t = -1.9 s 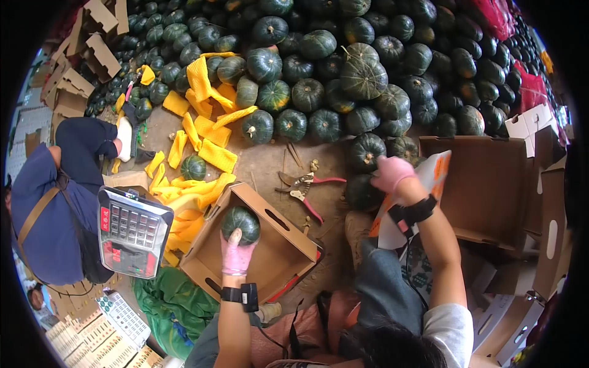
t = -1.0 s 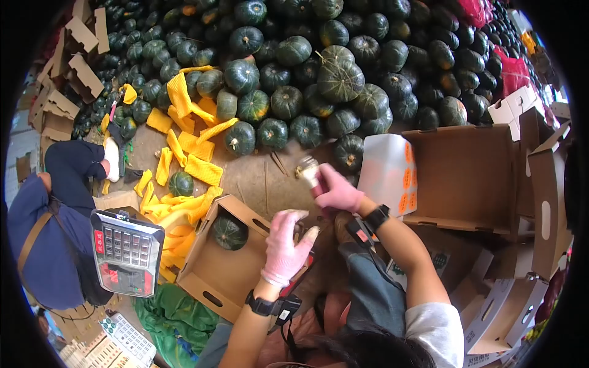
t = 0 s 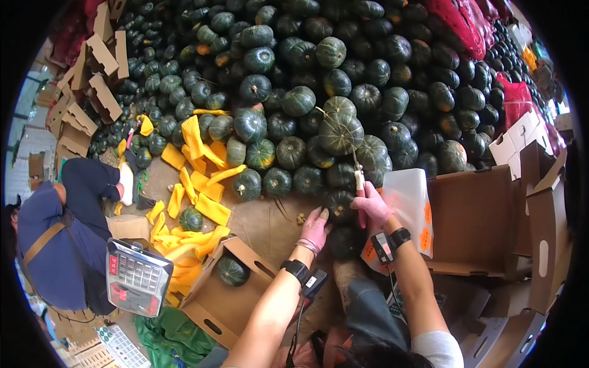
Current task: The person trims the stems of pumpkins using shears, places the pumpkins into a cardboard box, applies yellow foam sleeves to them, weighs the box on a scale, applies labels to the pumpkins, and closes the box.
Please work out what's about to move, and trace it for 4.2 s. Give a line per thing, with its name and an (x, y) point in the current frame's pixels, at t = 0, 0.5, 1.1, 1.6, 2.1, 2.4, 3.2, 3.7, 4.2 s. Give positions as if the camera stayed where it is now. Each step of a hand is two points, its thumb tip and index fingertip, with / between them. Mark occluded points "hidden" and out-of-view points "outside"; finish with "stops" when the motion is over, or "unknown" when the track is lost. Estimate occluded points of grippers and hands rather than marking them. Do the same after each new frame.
red-handled pruning shears: (359, 179) (321, 226) (313, 245) (322, 239) (319, 185) (334, 167) (319, 242) (323, 248) (321, 256)
green pumpkin with an orange patch: (340, 206) (286, 246) (275, 251) (282, 259) (225, 299) (225, 291) (220, 291) stops
dark green pumpkin: (341, 176) (341, 176) (341, 176) (341, 176) (332, 181) (325, 188) (277, 258) (283, 269) (306, 270)
left hand: (326, 208)/(324, 201) (236, 241)/(280, 216) (232, 240)/(274, 219) (238, 246)/(274, 232) (243, 306)/(216, 286) (240, 292)/(217, 278) (236, 239)/(278, 227) (261, 281)/(292, 241) (274, 259)/(312, 248)
right hand: (352, 200)/(358, 189) (318, 266)/(311, 226) (340, 253)/(337, 225) (326, 250)/(329, 241) (337, 178)/(333, 170) (333, 192)/(344, 171) (346, 234)/(337, 213) (349, 246)/(338, 218) (335, 261)/(339, 248)

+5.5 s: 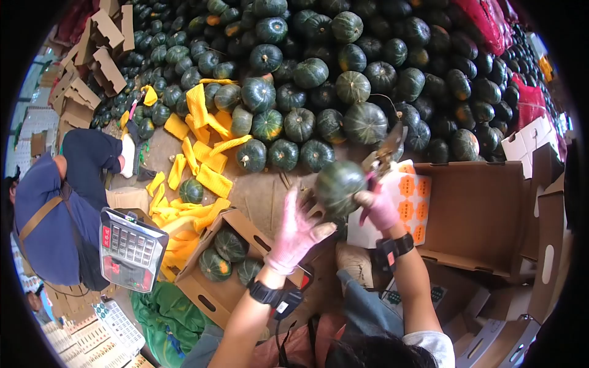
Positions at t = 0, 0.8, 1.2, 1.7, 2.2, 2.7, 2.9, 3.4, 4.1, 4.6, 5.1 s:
red-handled pruning shears: (384, 158) (417, 134) (411, 142) (375, 152) (379, 146) (375, 141) (375, 141) (372, 156) (366, 166) hidden hidden
striped green pumpkin: (341, 188) (296, 206) (294, 281) (239, 306) (222, 307) (256, 259) (296, 210) (303, 205) (312, 201) (307, 203) (299, 229)
green pumpkin with yellowish marks: (383, 149) (383, 149) (383, 149) (383, 149) (383, 149) (383, 149) (353, 162) (338, 187) (239, 303) (255, 295) (248, 289)
left hand: (328, 219)/(300, 180) (298, 200)/(286, 195) (268, 295)/(289, 256) (235, 312)/(227, 295) (214, 310)/(212, 299) (230, 255)/(247, 232) (283, 200)/(290, 195) (325, 198)/(316, 173) (235, 307)/(226, 293) (239, 306)/(229, 287) (216, 285)/(229, 283)
right hand: (352, 195)/(347, 173) (397, 136)/(397, 143) (394, 142)/(390, 144) (352, 159)/(364, 170) (359, 154)/(366, 165) (351, 151)/(358, 158) (351, 151)/(360, 156) (353, 190)/(350, 172) (367, 181)/(382, 160) (306, 216)/(301, 186) (303, 248)/(298, 222)

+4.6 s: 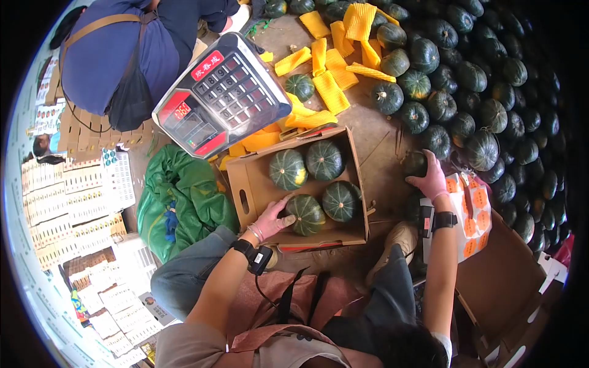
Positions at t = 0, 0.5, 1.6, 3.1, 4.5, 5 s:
striped green pumpkin: (416, 166) (406, 181) hidden hidden hidden hidden
sheets of orange labels: (460, 216) (460, 216) (459, 214) hidden (183, 326) (451, 219)
left hand: (295, 216)/(291, 191) (275, 182)/(285, 188) (286, 188)/(281, 183) outside (76, 295)/(75, 277) (326, 214)/(340, 211)
right hand: (411, 176)/(425, 149) (405, 199)/(413, 175) (453, 218)/(463, 198) outside (148, 367)/(137, 351) (440, 236)/(469, 216)

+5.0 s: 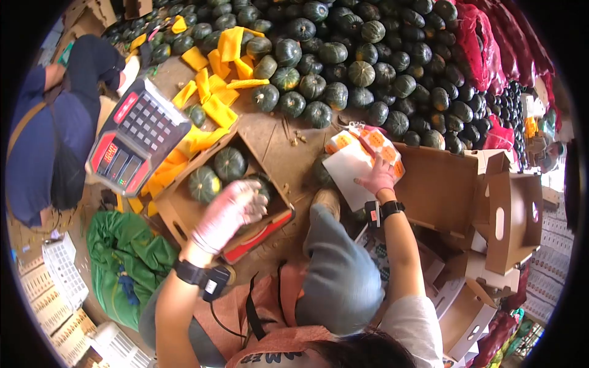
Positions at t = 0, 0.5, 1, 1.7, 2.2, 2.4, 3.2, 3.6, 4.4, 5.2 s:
sheets of orange labels: (362, 164) (364, 156) (327, 203) (287, 238) stops
dark green pumpkin: hidden hidden (372, 165) (372, 165) (372, 165) (362, 169) (306, 172) (288, 175) (200, 205) (181, 198)
left hand: (245, 188)/(256, 185) (323, 165)/(324, 159) (336, 195)/(337, 176) (304, 239)/(300, 217) (321, 228)/(318, 209) (322, 221)/(317, 202) (300, 172)/(291, 161) (253, 160)/(288, 152) (213, 218)/(192, 191) (197, 211)/(187, 186)
right hand: (358, 179)/(375, 152) (354, 157)/(351, 140) (378, 182)/(365, 153) (364, 196)/(357, 184) (360, 192)/(358, 171) (370, 181)/(364, 160) (325, 194)/(317, 157) (344, 153)/(353, 129) (368, 142)/(369, 122) (367, 148)/(372, 124)

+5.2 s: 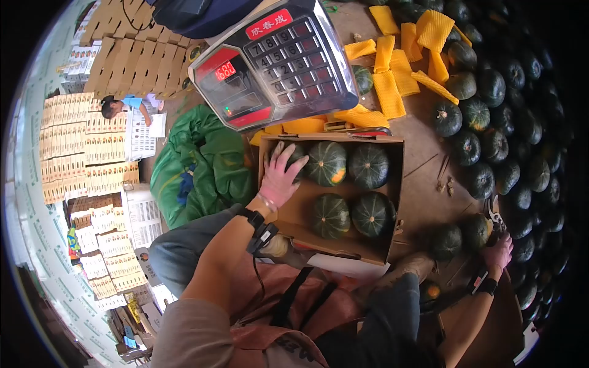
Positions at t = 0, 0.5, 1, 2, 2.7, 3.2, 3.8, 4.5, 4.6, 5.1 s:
red-handled pruning shears: (496, 221) hidden hidden (537, 251) (520, 227) (522, 220) (473, 217) (444, 247) (452, 245) (482, 206)
dark green pumpkin: (291, 159) (278, 174) (299, 163) (300, 152) (293, 155) (287, 163) stops
dark green pumpkin with an orange spot: (522, 238) (522, 238) (522, 238) (522, 238) (513, 222) (512, 221) (446, 248) (437, 231) (445, 230) (399, 192)
left hand: (299, 182)/(306, 153) (278, 202)/(252, 173) (315, 187)/(312, 149) (325, 177)/(327, 135) (322, 183)/(327, 151) (418, 235)/(437, 215) (448, 276)/(493, 231) (446, 223)/(460, 215) (455, 236)/(462, 215) (420, 186)/(433, 180)
right hand: (484, 248)/(505, 230) (491, 277)/(507, 259) (479, 275)/(477, 277) (537, 242)/(539, 247) (516, 239)/(523, 232) (518, 221)/(521, 224) (485, 255)/(479, 227) (450, 277)/(468, 257) (457, 277)/(473, 256) (487, 236)/(501, 230)

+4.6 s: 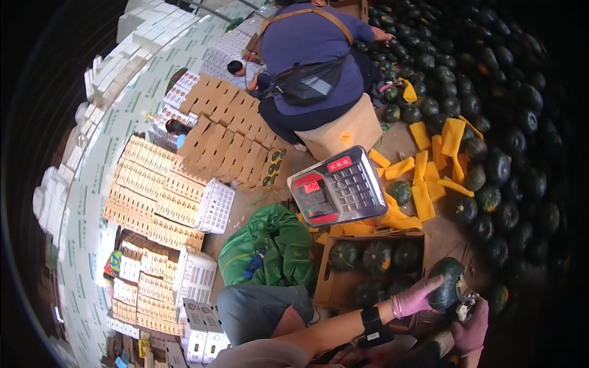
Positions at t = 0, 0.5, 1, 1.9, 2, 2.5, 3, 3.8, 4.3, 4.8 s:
red-handled pruning shears: (466, 305) (497, 270) (499, 271) (500, 283) stops
dark green pumpkin with an orange spot: (445, 283) (410, 261) (337, 284) stops
yellow foam net sleeve: hidden hidden hidden (277, 266) (277, 266) (318, 252) (304, 249) (236, 317) (248, 322) (252, 338)
left hand: (438, 275)/(454, 267) (413, 248)/(426, 246) (345, 295)/(346, 266) (195, 260)/(192, 236) (209, 261)/(211, 241) (314, 264)/(320, 253) (301, 248)/(301, 238) (224, 314)/(241, 302) (238, 320)/(239, 312) (231, 329)/(247, 332)
right hand: (459, 319)/(472, 300) (492, 286)/(504, 276) (482, 277)/(498, 261) unknown

